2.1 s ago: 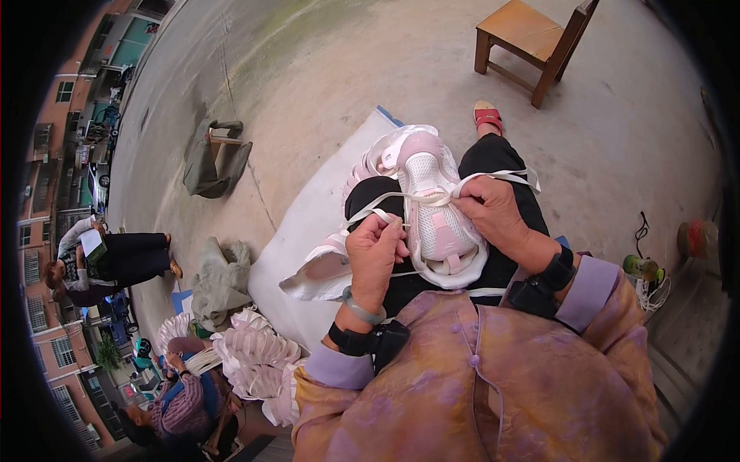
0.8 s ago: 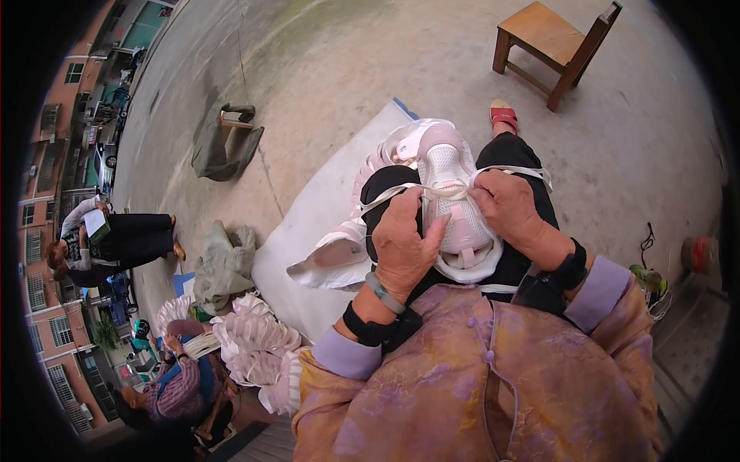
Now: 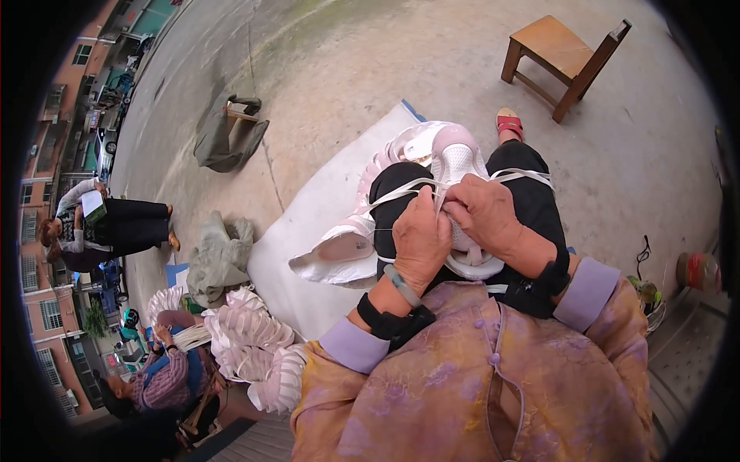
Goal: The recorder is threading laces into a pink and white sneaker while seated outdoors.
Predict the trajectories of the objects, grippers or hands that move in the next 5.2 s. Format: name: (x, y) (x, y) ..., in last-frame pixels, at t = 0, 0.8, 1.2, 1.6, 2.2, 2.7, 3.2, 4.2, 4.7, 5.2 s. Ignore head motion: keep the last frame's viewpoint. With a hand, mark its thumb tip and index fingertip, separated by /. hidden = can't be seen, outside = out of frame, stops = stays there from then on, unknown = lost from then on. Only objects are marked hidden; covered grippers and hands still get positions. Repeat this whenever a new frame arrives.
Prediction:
white shoelace: (441, 188) (457, 184) (476, 197) (471, 196) (469, 192) (467, 189) (469, 193) (478, 199) (483, 192) (477, 193)
left hand: (441, 213)/(431, 192) (442, 210)/(442, 187) (460, 220)/(450, 205) (425, 176)/(427, 161) (430, 194)/(437, 199) (426, 187)/(425, 209) (446, 198)/(443, 194) (462, 201)/(462, 194) (468, 202)/(468, 189) (458, 208)/(459, 205)
right hand: (450, 204)/(454, 203) (475, 212)/(480, 211) (627, 247)/(629, 252) (559, 223)/(559, 207) (509, 223)/(501, 200) (495, 221)/(495, 209) (596, 207)/(598, 202) (481, 227)/(487, 178) (484, 224)/(487, 192) (489, 224)/(494, 182)

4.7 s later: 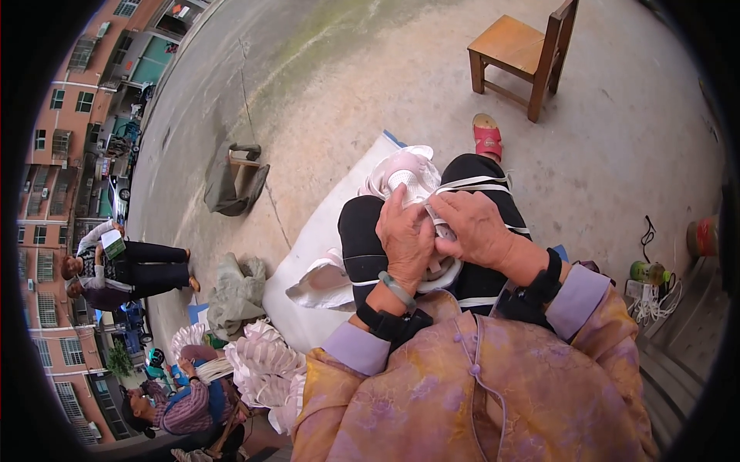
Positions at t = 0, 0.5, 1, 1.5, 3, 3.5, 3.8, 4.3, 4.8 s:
white shoelace: (437, 208) (429, 210) (419, 213) (417, 213) (421, 215) (424, 214) (418, 215) (422, 217) (419, 212)
left hand: (428, 220)/(426, 208) (413, 226)/(413, 224) (265, 339)/(262, 336) (394, 238)/(391, 219) (362, 246)/(362, 232) (278, 289)/(278, 287) (223, 306)/(225, 310) (390, 228)/(396, 234) (380, 216)/(382, 226)
right hand: (440, 238)/(437, 207) (446, 237)/(444, 197) (442, 208)/(437, 188) (435, 212)/(441, 208) (477, 218)/(471, 211) (604, 186)/(603, 179) (662, 161)/(660, 162) (456, 220)/(454, 224) (449, 193)/(446, 193)

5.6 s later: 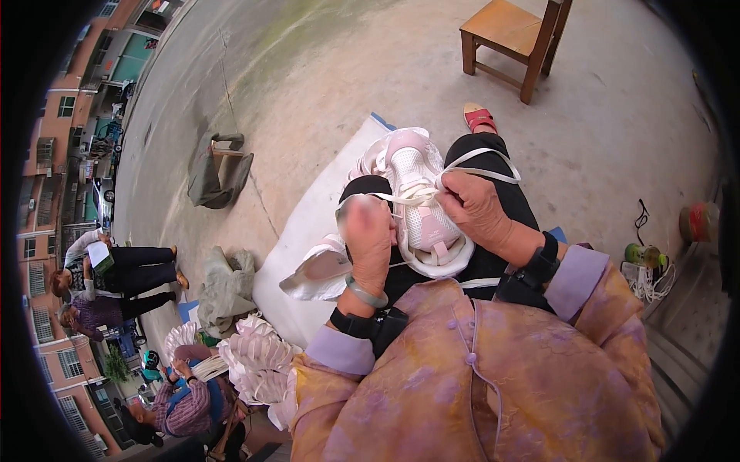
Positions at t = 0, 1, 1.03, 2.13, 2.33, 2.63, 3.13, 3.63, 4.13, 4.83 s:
pink and white sneaker: (425, 204) (427, 207) (427, 208) (417, 203) (418, 209) (398, 233) stops
white shoelace: (420, 196) (422, 197) (422, 197) (377, 221) (387, 220) (415, 212) (440, 211) (402, 206) stops
left hand: (385, 202)/(383, 204) (396, 204)/(385, 207) (397, 204)/(386, 207) (423, 212)/(418, 198) (423, 211)/(418, 198) (328, 263)/(302, 244) (286, 366)/(242, 360) (338, 243)/(339, 238) unknown
right hand: (445, 194)/(451, 189) (460, 188)/(468, 189) (460, 188)/(467, 189) (428, 201)/(427, 198) (451, 191)/(457, 191) (572, 164)/(577, 169) (561, 188)/(564, 186) (571, 207)/(570, 190) (530, 185)/(525, 174) (487, 208)/(479, 187)

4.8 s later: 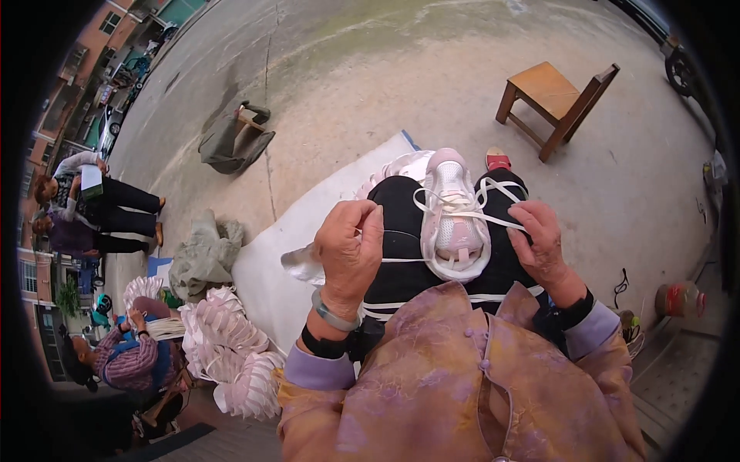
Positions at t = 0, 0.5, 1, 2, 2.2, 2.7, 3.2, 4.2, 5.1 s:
pink and white sneaker: (453, 217) (473, 218) (474, 208) (471, 215) (468, 218) (467, 216) (471, 213) (465, 217) (465, 218)
white shoelace: (460, 208) (480, 212) (486, 203) (455, 218) (467, 212) (464, 207) (469, 209) (471, 214) (472, 216)
left hand: (380, 209)/(379, 209) (468, 226)/(468, 214) (476, 222)/(474, 216) (319, 288)/(316, 284) (403, 218)/(398, 208) (436, 193)/(439, 186) (451, 204)/(452, 218) (443, 221)/(439, 213) (436, 235)/(423, 241)
right hand: (517, 233)/(517, 213) (480, 246)/(489, 215) (487, 235)/(491, 222) (490, 237)/(493, 218) (495, 222)/(499, 211) (486, 202)/(480, 206) (486, 201)/(484, 216) (563, 235)/(565, 248) (522, 244)/(530, 227)

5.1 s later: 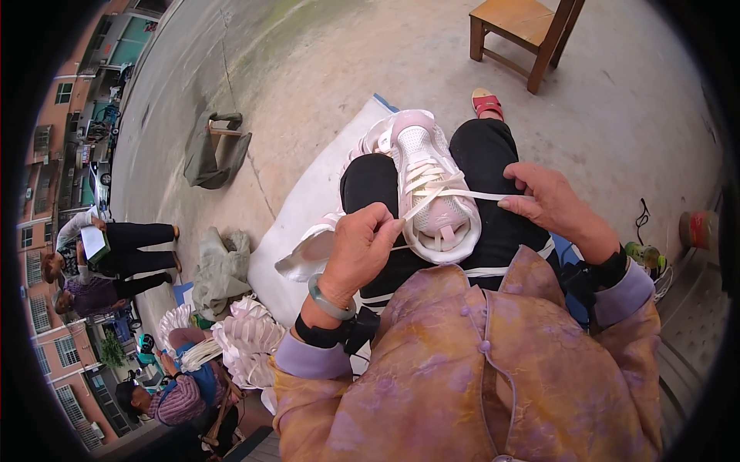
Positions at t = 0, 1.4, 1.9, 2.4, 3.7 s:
pink and white sneaker: (432, 189) (432, 189) (433, 167) (428, 174) (424, 194)
white shoelace: (434, 189) (440, 198) (499, 165) (498, 174) (428, 188)
left hand: (398, 220)/(387, 231) (408, 225)/(409, 215) (471, 196)/(473, 184) (464, 192)/(467, 179) (389, 157)/(407, 150)
right hand: (505, 204)/(511, 180) (549, 113)/(539, 115) unknown

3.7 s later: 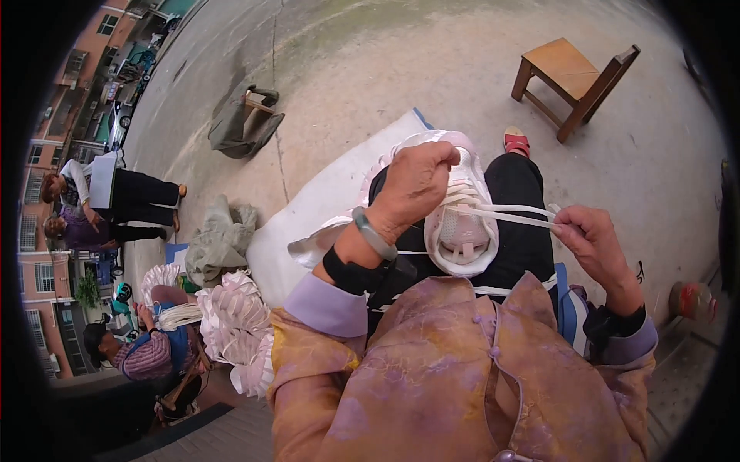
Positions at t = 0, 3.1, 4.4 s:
left hand: (441, 168)/(457, 166) (239, 204)/(245, 201) (458, 223)/(457, 218)
right hand: (558, 229)/(561, 230) (665, 189)/(663, 184) (489, 218)/(489, 209)

